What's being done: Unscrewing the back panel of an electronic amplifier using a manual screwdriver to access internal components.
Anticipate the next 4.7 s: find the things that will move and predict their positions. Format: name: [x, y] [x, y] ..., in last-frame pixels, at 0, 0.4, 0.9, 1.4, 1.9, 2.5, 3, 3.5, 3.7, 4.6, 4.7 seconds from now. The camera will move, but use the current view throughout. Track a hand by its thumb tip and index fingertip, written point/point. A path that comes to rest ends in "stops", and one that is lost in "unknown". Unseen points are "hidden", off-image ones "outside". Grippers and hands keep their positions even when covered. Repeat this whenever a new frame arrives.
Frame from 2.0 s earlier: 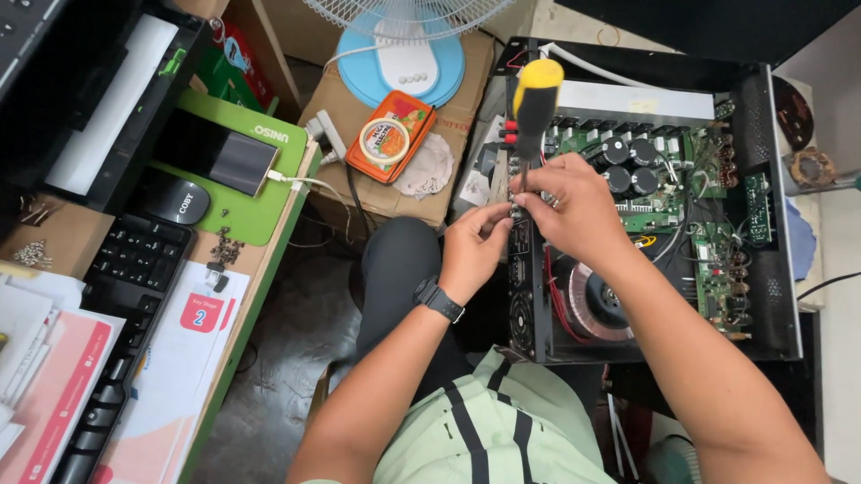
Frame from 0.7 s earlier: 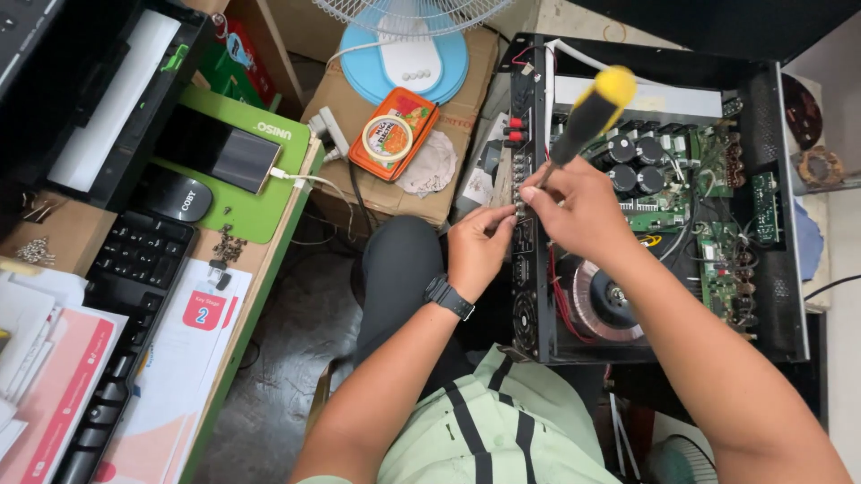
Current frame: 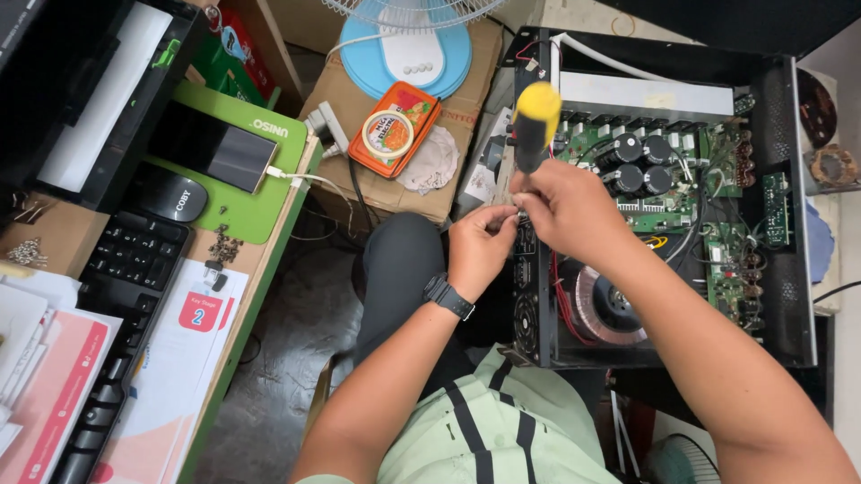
yellow and black screwdriver: [531, 141] [588, 167] [567, 153] [453, 109] [403, 177] [405, 180] [404, 187] [404, 191] [407, 194] [408, 203] [409, 206]
left hand: [513, 219]/[514, 210] [513, 219]/[515, 210] [512, 217]/[515, 209] [479, 219]/[458, 171] [436, 187]/[428, 167] [437, 187]/[429, 171] [441, 187]/[428, 183] [443, 201]/[434, 174] [448, 197]/[436, 182] [450, 201]/[432, 184] [452, 201]/[440, 187]
right hand: [518, 194]/[512, 194] [537, 208]/[528, 203] [527, 200]/[521, 193] [498, 184]/[487, 173] [470, 203]/[453, 193] [471, 200]/[452, 190] [467, 214]/[458, 205] [472, 216]/[471, 209] [475, 222]/[469, 206] [469, 228]/[471, 214] [473, 229]/[474, 217]

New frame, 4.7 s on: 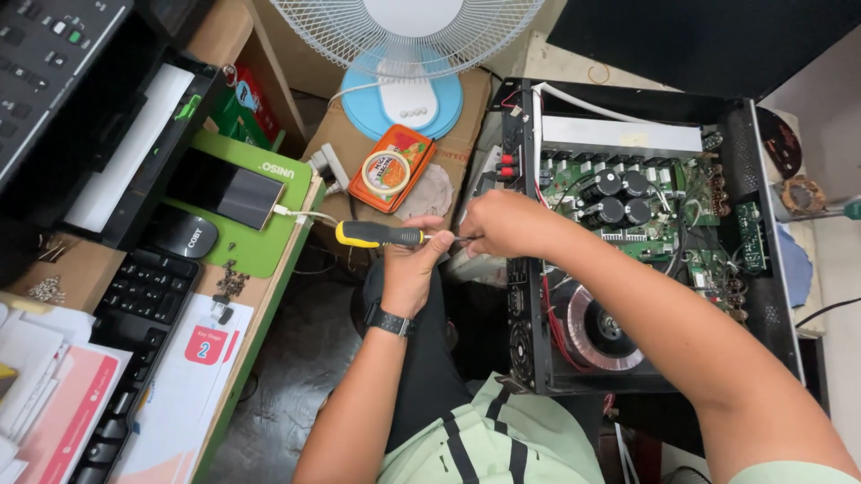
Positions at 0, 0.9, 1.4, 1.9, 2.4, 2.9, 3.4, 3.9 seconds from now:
yellow and black screwdriver: [409, 237] [409, 235] [416, 168] [425, 161] [410, 185] [405, 203] [407, 205] [407, 215]
left hand: [450, 232]/[438, 218] [442, 233]/[434, 228] [448, 228]/[446, 213] [447, 207]/[428, 173] [419, 193]/[417, 169] [393, 204]/[370, 172] [403, 189]/[368, 177] [403, 203]/[390, 189]
right hand: [470, 257]/[471, 246] [465, 252]/[464, 241] [462, 206]/[452, 200] [472, 204]/[455, 193] [462, 212]/[456, 209] [464, 218]/[453, 214] [459, 218]/[451, 214] [459, 235]/[461, 226]

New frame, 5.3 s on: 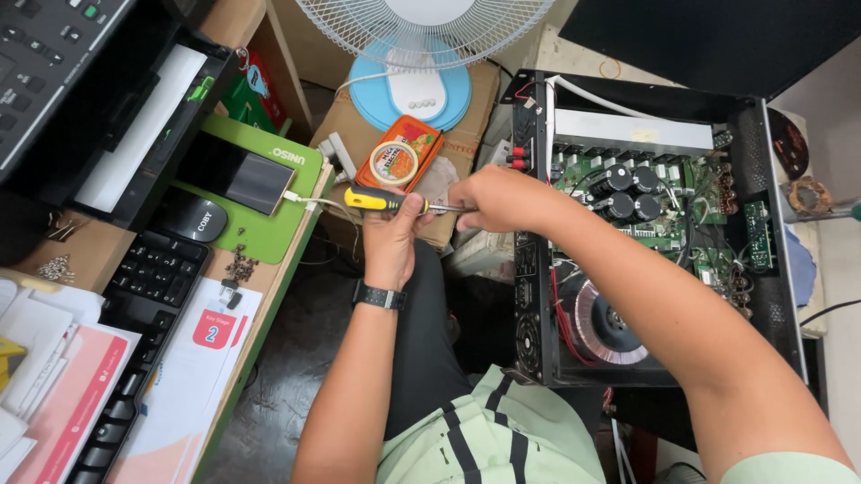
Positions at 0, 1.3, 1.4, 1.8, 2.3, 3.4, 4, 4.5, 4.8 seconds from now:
yellow and black screwdriver: [414, 206] [420, 202] [417, 205] [422, 192] [427, 170] [485, 110] [469, 118] [468, 121] [482, 96]
left hand: [417, 193]/[405, 190] [515, 214]/[507, 193] [515, 215]/[505, 194] [510, 221]/[504, 208] [508, 220]/[511, 219] [436, 242]/[439, 256] [207, 299]/[206, 313] [223, 292]/[229, 273] [388, 216]/[388, 196]
right hand: [460, 229]/[462, 216] [463, 222]/[462, 213] [463, 222]/[461, 212] [463, 206]/[455, 207] [468, 191]/[458, 192] [481, 169]/[473, 158] [480, 176]/[472, 174] [478, 180]/[472, 172] [489, 154]/[490, 140]

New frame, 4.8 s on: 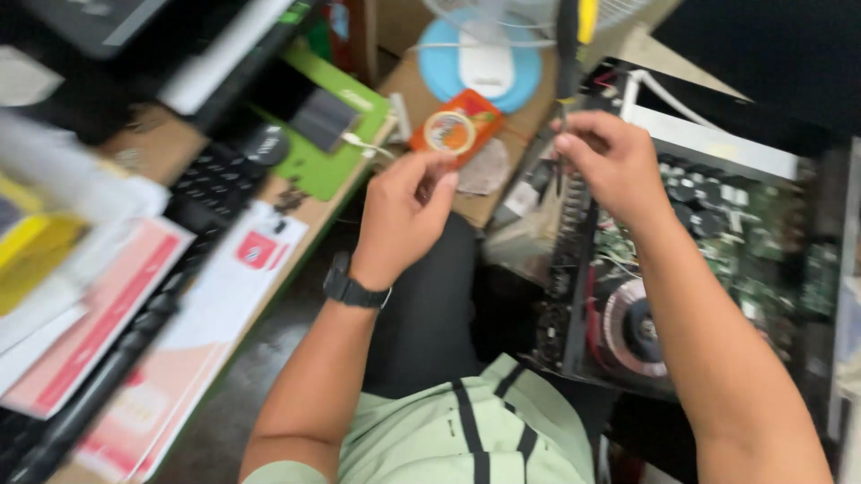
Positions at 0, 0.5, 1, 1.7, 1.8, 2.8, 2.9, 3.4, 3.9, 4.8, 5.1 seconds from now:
yellow and black screwdriver: [566, 78] [502, 110] [488, 129] [487, 137] [486, 138] [483, 139] [484, 140] [482, 139] [481, 139] [479, 142] [475, 149]
left hand: [451, 179]/[455, 158] [484, 110]/[464, 74] [470, 123]/[459, 107] [469, 132]/[461, 115] [467, 134]/[459, 115] [464, 139]/[457, 111] [464, 141]/[457, 113] [463, 140]/[455, 114] [464, 140]/[455, 114] [470, 126]/[457, 123] [458, 138]/[450, 122]
right hand: [559, 140]/[563, 126] [533, 148]/[524, 137] [521, 154]/[514, 144] [521, 160]/[513, 152] [520, 157]/[512, 149] [515, 157]/[509, 149] [515, 158]/[510, 150] [514, 157]/[508, 149] [514, 159]/[507, 150] [515, 166]/[508, 157] [518, 167]/[510, 164]

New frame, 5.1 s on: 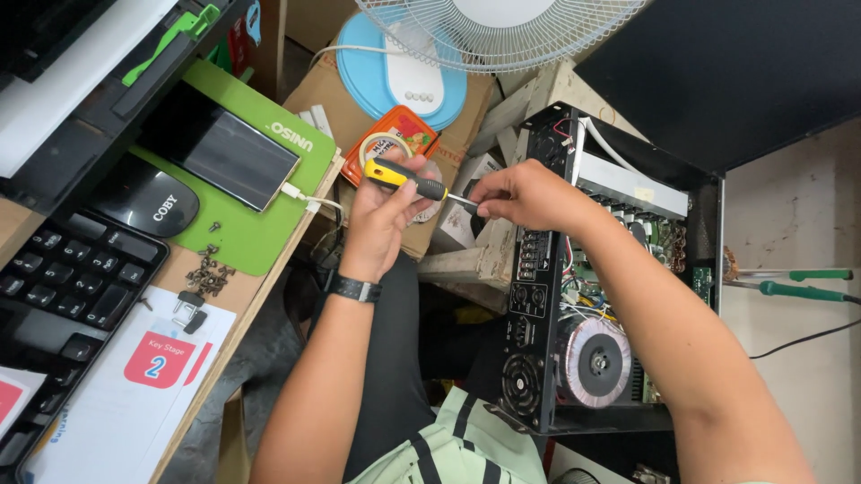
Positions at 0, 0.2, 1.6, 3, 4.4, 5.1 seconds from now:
left hand: [416, 180]/[401, 156] [412, 179]/[396, 162] [424, 191]/[409, 154] [448, 213]/[444, 179] [460, 209]/[448, 179] [463, 209]/[447, 175]
right hand: [479, 211]/[469, 206] [481, 209]/[471, 206] [464, 222]/[468, 208] [473, 212]/[472, 212] [484, 218]/[477, 211] [481, 216]/[473, 210]

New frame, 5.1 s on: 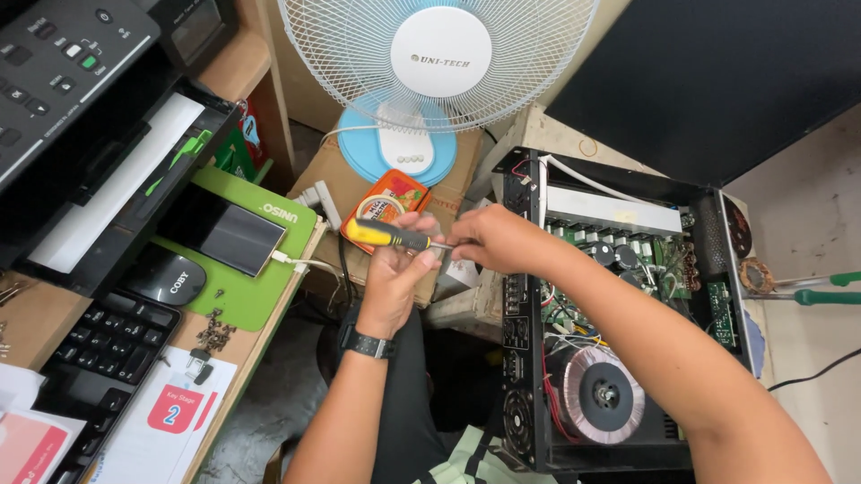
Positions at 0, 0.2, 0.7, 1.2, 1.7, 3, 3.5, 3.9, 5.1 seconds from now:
yellow and black screwdriver: [416, 241] [414, 243] [411, 249] [421, 232] [422, 235] [546, 153] [577, 170] [572, 169] [565, 163]
left hand: [434, 249]/[419, 222] [436, 239]/[424, 235] [437, 238]/[419, 238] [499, 266]/[498, 259] [511, 259]/[507, 258] [511, 257]/[506, 256] [507, 260]/[505, 254] stops
right hand: [454, 253]/[447, 249] [453, 258]/[444, 248] [452, 268]/[452, 252] [464, 247]/[456, 249] [464, 250]/[454, 251] [532, 204]/[525, 194] [551, 218]/[546, 206] [549, 217]/[545, 205] [546, 207]/[540, 197]

